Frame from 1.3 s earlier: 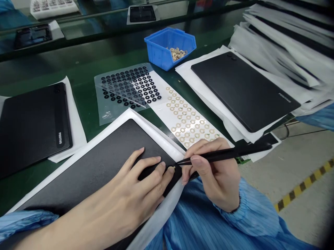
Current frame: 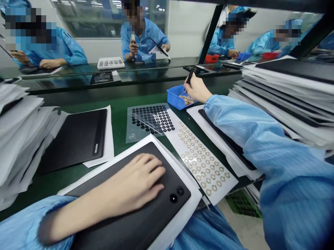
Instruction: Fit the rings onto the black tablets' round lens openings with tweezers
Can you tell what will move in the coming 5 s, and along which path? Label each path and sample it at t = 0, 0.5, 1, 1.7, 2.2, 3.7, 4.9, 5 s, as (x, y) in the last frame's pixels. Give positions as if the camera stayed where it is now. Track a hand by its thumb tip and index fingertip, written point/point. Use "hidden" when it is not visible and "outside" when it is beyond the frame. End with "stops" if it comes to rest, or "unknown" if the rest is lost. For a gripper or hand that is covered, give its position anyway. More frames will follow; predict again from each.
black tweezers: (189, 77) (146, 124) (152, 134) (173, 110) (170, 98) (141, 114) (141, 117) (142, 116)
clear sheet of black rings: (149, 121) (149, 121) (148, 121) (153, 120) (152, 117) (136, 112) stops
left hand: (162, 180)/(163, 174) (129, 131)/(120, 136) (132, 131)/(124, 132) (134, 128)/(125, 128) (133, 128)/(125, 128) (136, 121)/(138, 124) (139, 123)/(140, 126) (139, 124)/(139, 127)
right hand: (185, 83)/(184, 79) (151, 129)/(152, 130) (153, 136)/(151, 137) (167, 114)/(169, 112) (165, 102)/(167, 99) (138, 121)/(138, 124) (141, 124)/(141, 127) (142, 124)/(142, 127)

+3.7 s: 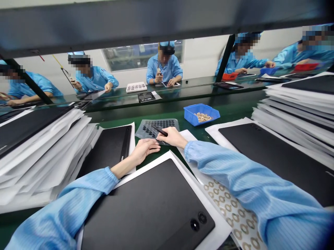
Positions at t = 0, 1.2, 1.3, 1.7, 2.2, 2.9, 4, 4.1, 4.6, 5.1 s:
black tweezers: (161, 131) (160, 134) (162, 133) (165, 131) (197, 175) (210, 197) (255, 224) (256, 224) (252, 218) (253, 220)
black lens ring: hidden hidden hidden (161, 141) (196, 200) (203, 218) (203, 213) stops
left hand: (157, 138)/(158, 140) (159, 140)/(159, 143) (158, 141)/(159, 143) (160, 154)/(149, 160) (183, 204)/(174, 210) (187, 212)/(176, 214) (172, 216)/(202, 220) stops
right hand: (158, 138)/(158, 140) (160, 140)/(160, 144) (161, 140)/(161, 143) (161, 138)/(162, 141) (197, 194)/(199, 200) (209, 217)/(210, 222) (212, 209)/(219, 218) stops

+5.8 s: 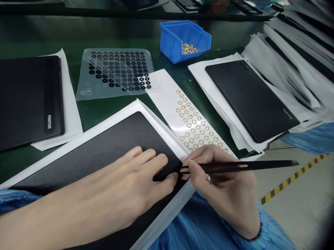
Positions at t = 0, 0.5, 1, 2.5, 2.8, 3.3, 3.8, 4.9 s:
black tweezers: (236, 167) (237, 168) (231, 160) (232, 164) (257, 159) (95, 64) (139, 70) (158, 74)
black tablet on white foam sheet: (101, 186) (101, 186) (101, 186) (101, 186) (101, 186) (101, 186) (101, 186) (101, 202)
black lens ring: (177, 169) (177, 170) (178, 171) (178, 174) (179, 175) (179, 175) (179, 175) (192, 179)
left hand: (139, 181)/(171, 179) (141, 182)/(171, 180) (140, 182)/(167, 182) (158, 183)/(157, 190) (161, 183)/(156, 191) (159, 186)/(155, 185) (116, 124)/(111, 119) (98, 103)/(97, 121)
right hand: (191, 161)/(197, 175) (189, 162)/(196, 174) (187, 163)/(194, 173) (190, 173)/(194, 171) (214, 166)/(221, 167) (81, 78)/(91, 80) (137, 82)/(144, 89) (140, 92)/(147, 108)

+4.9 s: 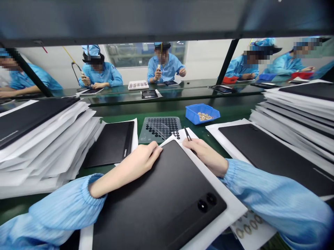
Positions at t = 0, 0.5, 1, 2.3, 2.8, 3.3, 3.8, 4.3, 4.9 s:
black tweezers: (188, 136) (182, 148) (225, 136) (234, 193) (234, 196) (236, 197) (250, 205) (249, 208) (252, 208)
black tablet on white foam sheet: (157, 198) hidden hidden (108, 139) stops
right hand: (179, 143)/(181, 151) (172, 152)/(179, 158) (210, 126)/(210, 145) (222, 189)/(222, 199) (223, 192)/(223, 200) (221, 193)/(223, 201) (225, 205)/(226, 202) (221, 207)/(225, 204) (220, 205)/(223, 206)

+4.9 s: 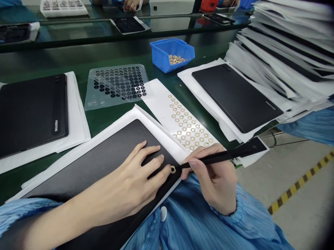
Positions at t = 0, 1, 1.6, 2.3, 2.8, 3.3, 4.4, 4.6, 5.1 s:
black tweezers: (220, 156) outside (137, 74) (103, 72) (104, 76) hidden (99, 80) (102, 72) (101, 62)
gold adhesive ring: (173, 169) (187, 30) hidden hidden hidden hidden hidden hidden hidden
left hand: (159, 181)/(170, 169) (159, 181)/(158, 180) (159, 180)/(155, 176) (92, 90)/(85, 87) (94, 88)/(89, 87) (90, 80)/(89, 81) (95, 74)/(97, 77) (99, 78)/(101, 81) (98, 88)/(94, 90)
right hand: (189, 160)/(191, 162) (200, 1)/(199, 4) (136, 81)/(138, 82) (99, 81)/(101, 76) (100, 84)/(102, 79) unknown

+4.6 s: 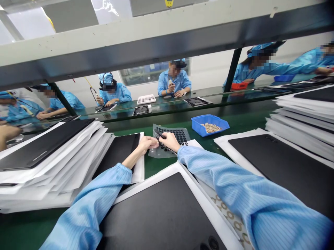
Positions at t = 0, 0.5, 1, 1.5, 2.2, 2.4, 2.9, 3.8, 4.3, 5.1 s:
black tweezers: (160, 134) (165, 134) (219, 184) (226, 206) (221, 223) (220, 223) (230, 226) outside outside (270, 248)
black lens ring: hidden hidden (213, 202) (219, 224) (215, 241) (215, 241) (213, 233) (213, 233) stops
left hand: (158, 137)/(158, 138) (157, 144)/(154, 144) (165, 150)/(170, 149) (169, 149)/(170, 147) (195, 248)/outside (194, 249)/outside (194, 247)/(219, 249) outside outside outside
right hand: (156, 139)/(158, 137) (163, 140)/(165, 143) (216, 199)/(220, 205) (226, 224)/(225, 228) (225, 247)/outside (226, 248)/outside (219, 228)/(235, 244) (225, 235)/(232, 246) (224, 236)/(232, 249) (224, 236)/(234, 247)

